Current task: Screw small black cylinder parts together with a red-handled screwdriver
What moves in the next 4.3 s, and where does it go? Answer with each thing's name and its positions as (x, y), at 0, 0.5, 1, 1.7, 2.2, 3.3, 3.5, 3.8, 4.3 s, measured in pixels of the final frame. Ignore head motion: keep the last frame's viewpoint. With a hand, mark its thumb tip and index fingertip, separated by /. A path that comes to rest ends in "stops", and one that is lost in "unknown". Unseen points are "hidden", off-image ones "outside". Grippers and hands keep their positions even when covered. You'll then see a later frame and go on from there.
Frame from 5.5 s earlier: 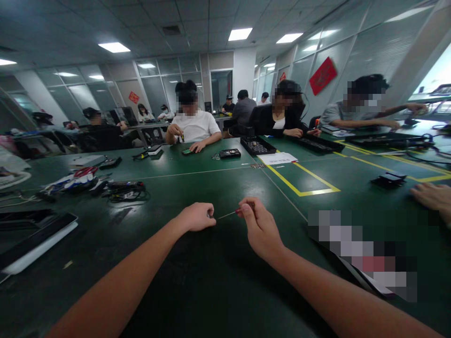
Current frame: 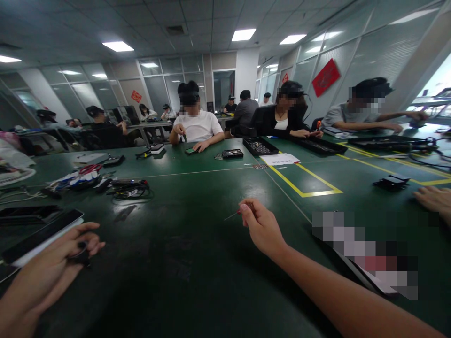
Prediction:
red-handled screwdriver: (240, 211) (241, 216) (246, 208) (245, 205) (242, 212) (244, 212) (245, 212) (244, 206) (249, 204)
black cylinder with silver rim: hidden (203, 205) (223, 212) (223, 214) (223, 214) (222, 214) (223, 215) (220, 212) (221, 211)
right hand: (242, 205)/(238, 209) (238, 208)/(241, 215) (250, 200)/(247, 202) (250, 202)/(247, 200) (249, 205)/(239, 211) (250, 203)/(245, 200) (254, 202)/(247, 200) (253, 199)/(249, 201) (259, 194)/(253, 200)

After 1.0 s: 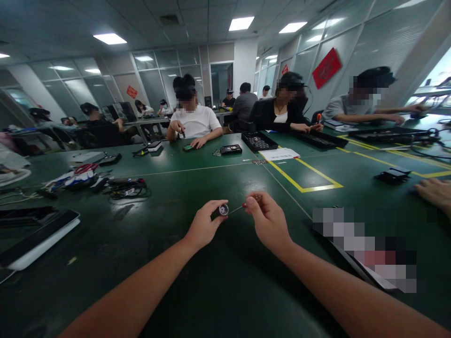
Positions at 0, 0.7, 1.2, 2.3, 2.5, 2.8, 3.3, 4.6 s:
right hand: (248, 198)/(245, 200) (247, 199)/(245, 198) (246, 203)/(237, 209) (247, 201)/(243, 198) (252, 199)/(244, 198) (250, 197)/(247, 198) (257, 191)/(251, 197) (251, 193)/(247, 199)

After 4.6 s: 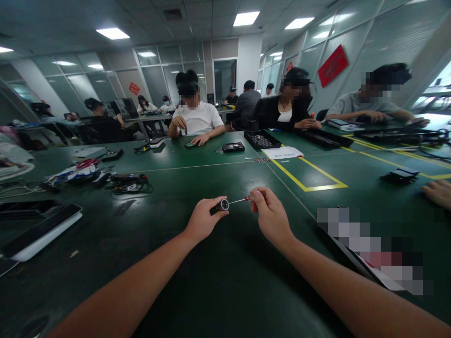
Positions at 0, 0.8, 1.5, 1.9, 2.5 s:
black cylinder with silver rim: (221, 206) (222, 209) (219, 205) (217, 202) (233, 206)
left hand: (226, 212)/(227, 198) (228, 215)/(230, 202) (224, 210)/(225, 197) (223, 206)/(222, 195) (241, 212)/(240, 210)
right hand: (255, 191)/(250, 196) (253, 196)/(245, 195) (259, 189)/(256, 197) (265, 186)/(259, 192) (266, 190)/(259, 194)

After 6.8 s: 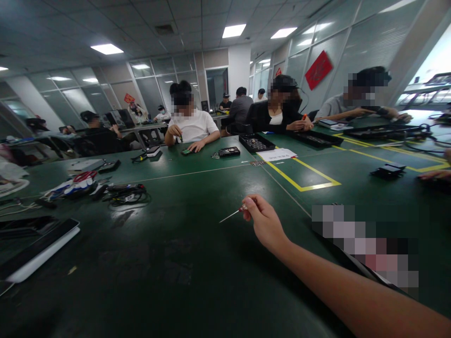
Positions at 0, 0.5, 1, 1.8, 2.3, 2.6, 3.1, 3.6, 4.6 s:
red-handled screwdriver: (241, 209) (241, 209) (240, 207) (247, 217) (238, 203) (233, 204) (238, 202) (237, 201) (241, 198)
black cylinder with silver rim: hidden hidden (85, 252) (218, 210) (218, 211) (218, 208) (218, 209) (218, 208) (221, 211)
right hand: (246, 199)/(242, 207) (245, 198)/(242, 207) (244, 198)/(240, 204) (243, 198)/(245, 208) (242, 198)/(240, 197) (235, 203)/(231, 203) (245, 192)/(238, 194) (243, 197)/(242, 194) (247, 190)/(245, 193)

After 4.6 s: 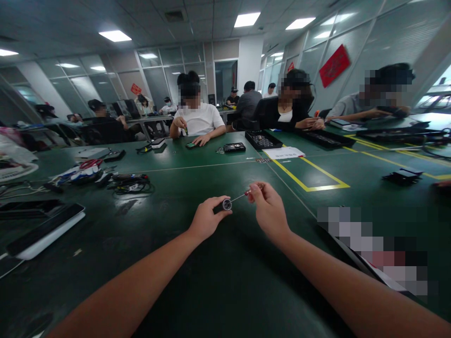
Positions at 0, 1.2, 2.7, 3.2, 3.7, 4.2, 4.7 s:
right hand: (252, 186)/(249, 189) (253, 188)/(249, 190) (253, 189)/(246, 190) (253, 185)/(248, 190) (255, 183)/(251, 188) (250, 185)/(247, 189) (249, 190)/(243, 198)

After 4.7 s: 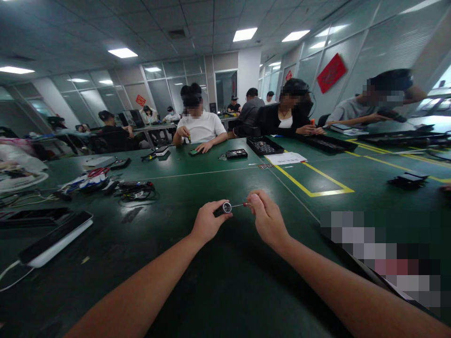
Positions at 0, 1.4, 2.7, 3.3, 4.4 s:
right hand: (253, 197)/(247, 204) (257, 190)/(252, 196) (255, 195)/(249, 199) (253, 194)/(249, 199) (259, 191)/(254, 196)

